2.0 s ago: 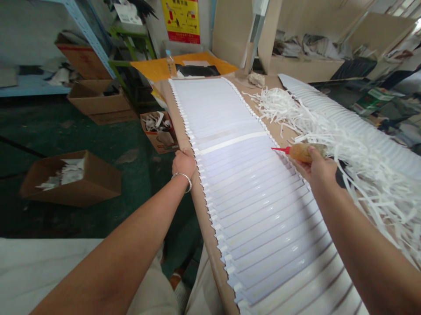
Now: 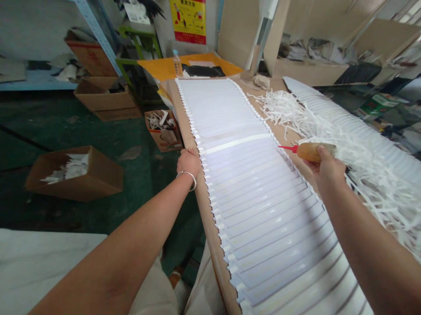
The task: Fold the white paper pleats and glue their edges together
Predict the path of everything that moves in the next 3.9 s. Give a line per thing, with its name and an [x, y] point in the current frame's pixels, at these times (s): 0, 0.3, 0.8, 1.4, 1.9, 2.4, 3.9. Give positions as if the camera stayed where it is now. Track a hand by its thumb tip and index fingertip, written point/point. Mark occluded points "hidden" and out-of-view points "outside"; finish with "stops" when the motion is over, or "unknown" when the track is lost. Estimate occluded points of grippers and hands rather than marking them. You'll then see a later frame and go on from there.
amber glue bottle with red nozzle: [312, 152] [309, 151] [296, 152] [272, 160] [248, 168] [310, 155] [291, 149]
left hand: [191, 149]/[192, 154] [190, 149]/[192, 154] [193, 148]/[190, 154] [195, 148]/[191, 154] [193, 149]/[194, 155] [196, 140]/[191, 143] [190, 139]/[188, 144]
right hand: [319, 147]/[324, 150] [316, 145]/[321, 149] [302, 146]/[306, 150] [275, 152]/[281, 157] [248, 163]/[263, 164] [307, 156]/[328, 151] [295, 142]/[299, 147]

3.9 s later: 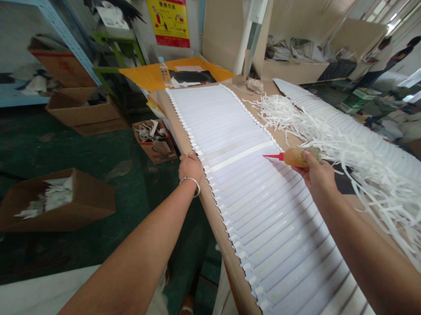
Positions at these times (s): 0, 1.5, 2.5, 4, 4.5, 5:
amber glue bottle with red nozzle: [299, 157] hidden [299, 153] [318, 145] [300, 145] [295, 147]

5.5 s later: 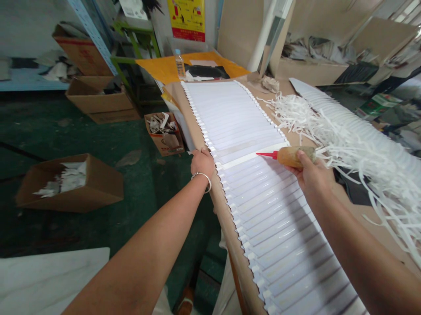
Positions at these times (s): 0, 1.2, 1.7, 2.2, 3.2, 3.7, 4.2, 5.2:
amber glue bottle with red nozzle: [293, 157] [323, 148] [315, 147] [310, 146] [279, 150] [257, 154] [328, 140] [298, 143]
right hand: [298, 150]/[302, 152] [321, 147]/[338, 145] [322, 141]/[328, 145] [314, 141]/[323, 146] [281, 142]/[289, 145] [257, 148]/[268, 145] [333, 139]/[343, 138] unknown

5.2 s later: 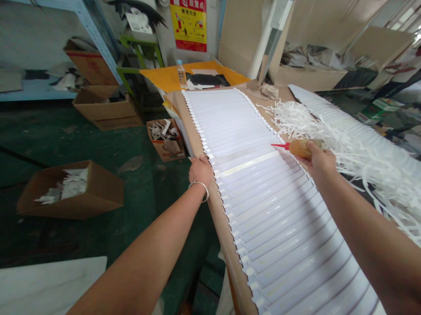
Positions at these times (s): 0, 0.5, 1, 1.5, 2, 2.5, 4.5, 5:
amber glue bottle with red nozzle: [298, 151] [284, 152] [256, 156] [304, 147] [308, 145] [303, 145] [317, 134] [303, 141]

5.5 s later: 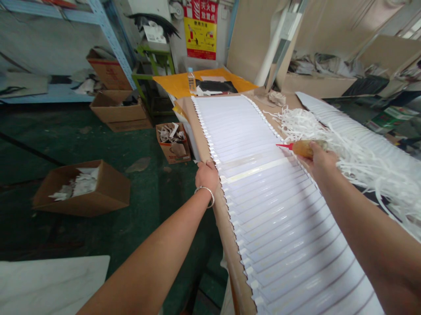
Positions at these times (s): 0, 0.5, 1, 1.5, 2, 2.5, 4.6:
amber glue bottle with red nozzle: [306, 149] [287, 151] [260, 154] [295, 143] [307, 145] hidden hidden
right hand: [310, 143]/[319, 147] [289, 144]/[296, 145] [258, 147]/[270, 148] [285, 151]/[303, 133] [313, 139]/[321, 144] unknown

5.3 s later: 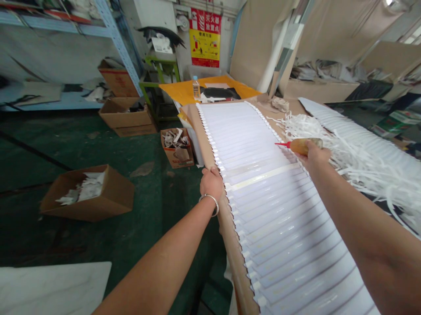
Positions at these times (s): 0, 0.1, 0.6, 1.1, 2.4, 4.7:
amber glue bottle with red nozzle: [302, 146] [300, 146] [283, 148] [259, 152] [302, 143] [377, 188]
right hand: [306, 141]/[317, 145] [303, 140]/[313, 144] [285, 141]/[293, 144] [258, 145]/[270, 145] [306, 138]/[317, 142] [404, 191]/[377, 184]

